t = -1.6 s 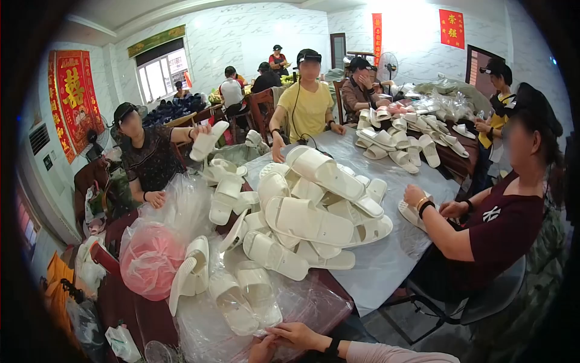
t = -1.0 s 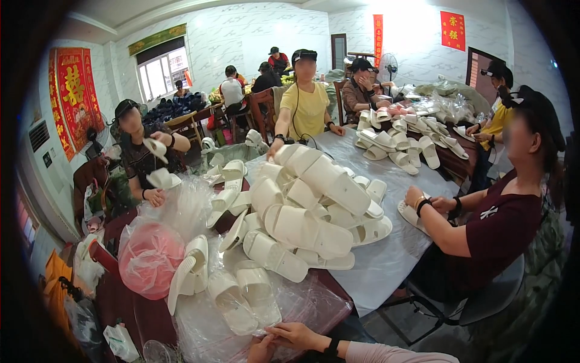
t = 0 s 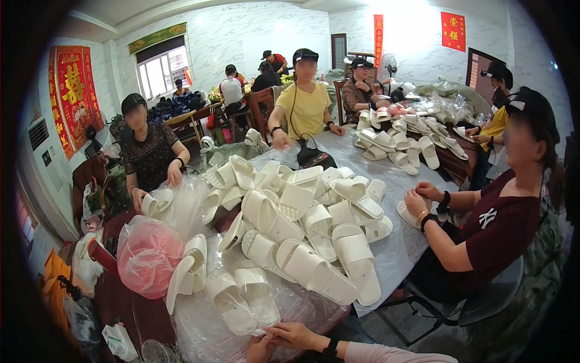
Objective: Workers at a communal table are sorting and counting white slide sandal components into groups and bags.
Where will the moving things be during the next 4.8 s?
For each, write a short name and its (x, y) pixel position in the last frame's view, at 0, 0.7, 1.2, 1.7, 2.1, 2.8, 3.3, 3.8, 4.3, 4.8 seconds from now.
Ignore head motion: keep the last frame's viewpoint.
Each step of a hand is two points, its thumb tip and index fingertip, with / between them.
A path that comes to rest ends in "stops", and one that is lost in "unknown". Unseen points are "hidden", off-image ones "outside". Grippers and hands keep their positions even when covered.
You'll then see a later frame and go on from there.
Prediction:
pair of white slides in a clear bag: (243, 298) (245, 298) (242, 299) (234, 301) (245, 341) hidden hidden hidden hidden hidden
left hand: (273, 341)/(272, 333) (271, 335)/(271, 333) (270, 333)/(276, 335) (269, 329)/(278, 329) (282, 357)/(277, 346) outside outside outside outside outside
right hand: (274, 340)/(265, 328) (278, 336)/(276, 331) (277, 335)/(280, 333) (293, 317)/(290, 324) (298, 311)/(297, 318) (296, 306)/(298, 317) (296, 305)/(297, 318) (296, 305)/(298, 317) stops

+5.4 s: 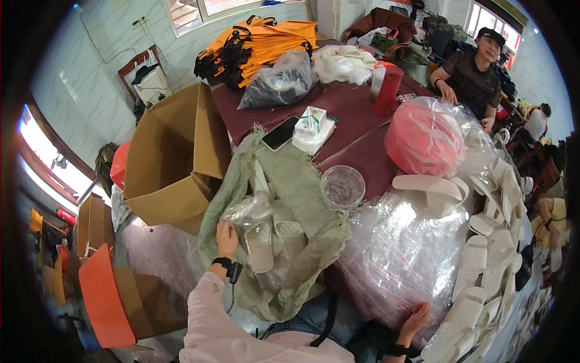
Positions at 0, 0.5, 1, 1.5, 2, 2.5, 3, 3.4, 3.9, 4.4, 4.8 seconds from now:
pair of white slides in a clear bag: (246, 211) (258, 211) (256, 212) (263, 213) (263, 213) (263, 213) hidden hidden hidden hidden hidden
green woven sack: (274, 227) (274, 227) (274, 227) (289, 226) (269, 228) (287, 231) (281, 235) (261, 235) (287, 237) stops
left hand: (234, 230)/(233, 228) (248, 225)/(236, 212) (244, 221)/(225, 217) (234, 229)/(218, 228) (215, 229)/(213, 233) (237, 219)/(226, 206) (208, 221)/(207, 217) (164, 216)/(157, 208) (245, 247)/(248, 228) (290, 273)/(286, 253) (374, 298)/(390, 288)
right hand: (429, 304)/(416, 309) (429, 304)/(416, 310) (428, 303)/(415, 310) (431, 306)/(417, 312) (428, 304)/(417, 310) (427, 304)/(414, 309) (426, 303)/(413, 310) (425, 303)/(412, 308) (427, 303)/(413, 308) (425, 304)/(412, 307) (413, 299)/(405, 301)

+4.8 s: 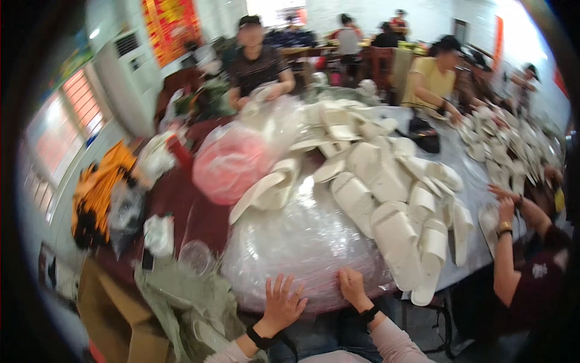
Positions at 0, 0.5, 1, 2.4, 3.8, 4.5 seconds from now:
white slide sandal: (396, 245) (396, 245) (394, 241) (336, 261) (334, 262) (335, 246)
white slide sandal: (430, 260) (430, 260) (430, 257) (371, 252) (371, 257) (368, 227)
left hand: (305, 302)/(303, 286) (314, 287)/(311, 267) stops
right hand: (341, 270)/(339, 277) (327, 287)/(330, 283) (404, 265)/(409, 257) (361, 280)/(358, 268) (374, 274)/(372, 263) (353, 260)/(356, 236)

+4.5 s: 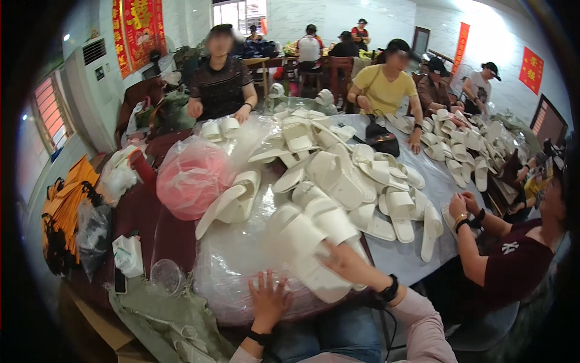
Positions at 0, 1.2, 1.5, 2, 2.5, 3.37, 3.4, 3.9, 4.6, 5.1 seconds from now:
white slide sandal: (220, 211) (220, 211) (220, 211) (235, 202) (251, 192) (258, 233) (259, 235) (265, 263) (317, 250) (279, 273)
white slide sandal: (243, 193) (243, 193) (243, 193) (250, 184) (257, 182) (276, 178) (279, 178) (322, 232) (352, 217) (307, 262)
left hand: (290, 295)/(282, 278) (300, 287)/(293, 276) (304, 286)/(296, 274) (304, 283)/(297, 269) (304, 280)/(297, 267) (302, 277)/(294, 261) (303, 278)/(295, 261) (303, 286)/(294, 267) (300, 284)/(291, 267) (298, 288)/(288, 269)
right hand: (322, 264)/(323, 240) (245, 237)/(234, 224) (247, 229)/(236, 216) (247, 217)/(255, 197) (254, 206)/(258, 189) (249, 242)/(244, 219) (250, 243)/(245, 219) (334, 243)/(338, 216) (303, 252)/(307, 221) (290, 273)/(281, 249)

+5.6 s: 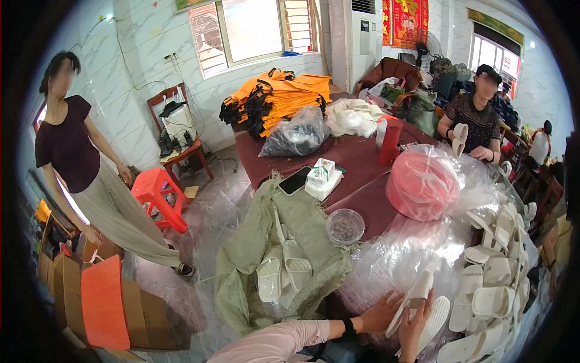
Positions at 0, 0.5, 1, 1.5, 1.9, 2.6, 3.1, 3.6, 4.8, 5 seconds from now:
white slide sandal: (410, 303) (400, 297) (400, 300) (395, 296) (386, 291) (409, 316) (396, 286) (396, 291) (383, 313) (384, 316)
white slide sandal: (433, 323) (436, 313) (431, 317) (426, 318) (415, 305) (469, 306) (439, 318) (439, 318) (423, 323) (423, 322)
left hand: (393, 328)/(408, 306) (396, 317)/(401, 297) (386, 315)/(391, 297) (393, 326)/(407, 313) (373, 330)/(383, 316) (386, 324)/(399, 309) (376, 319)/(391, 303) (380, 326)/(399, 307) (382, 327)/(397, 309) (386, 330)/(399, 309)
right hand: (410, 312)/(423, 294) (415, 320)/(427, 310) (418, 337)/(439, 315) (434, 319)/(445, 312) (424, 312)/(427, 303) (473, 329)/(462, 302) (393, 307)/(415, 288) (397, 307)/(414, 294) (385, 321)/(397, 321) unknown

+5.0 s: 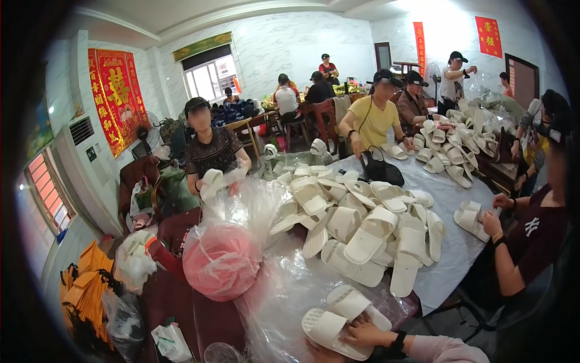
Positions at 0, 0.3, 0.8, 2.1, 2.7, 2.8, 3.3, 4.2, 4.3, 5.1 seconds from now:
white slide sandal: (335, 334) (333, 335) (328, 331) outside (342, 354) (345, 347) (348, 352) (341, 337) (342, 339) (339, 325)
white slide sandal: (356, 309) (356, 308) (350, 307) (335, 348) (347, 335) (357, 329) (375, 330) (368, 320) (367, 320) (365, 313)
clear plastic bag: (295, 298) (295, 298) (295, 298) (303, 302) (300, 304) (299, 303) (309, 307) stops
left hand: (349, 343)/(332, 328) (348, 343)/(333, 330) (347, 344)/(332, 326) (293, 331)/(294, 319) (300, 329)/(299, 315) (304, 332)/(303, 317) (328, 338)/(321, 323) (337, 344)/(332, 328) (340, 344)/(334, 328) (353, 343)/(351, 326)

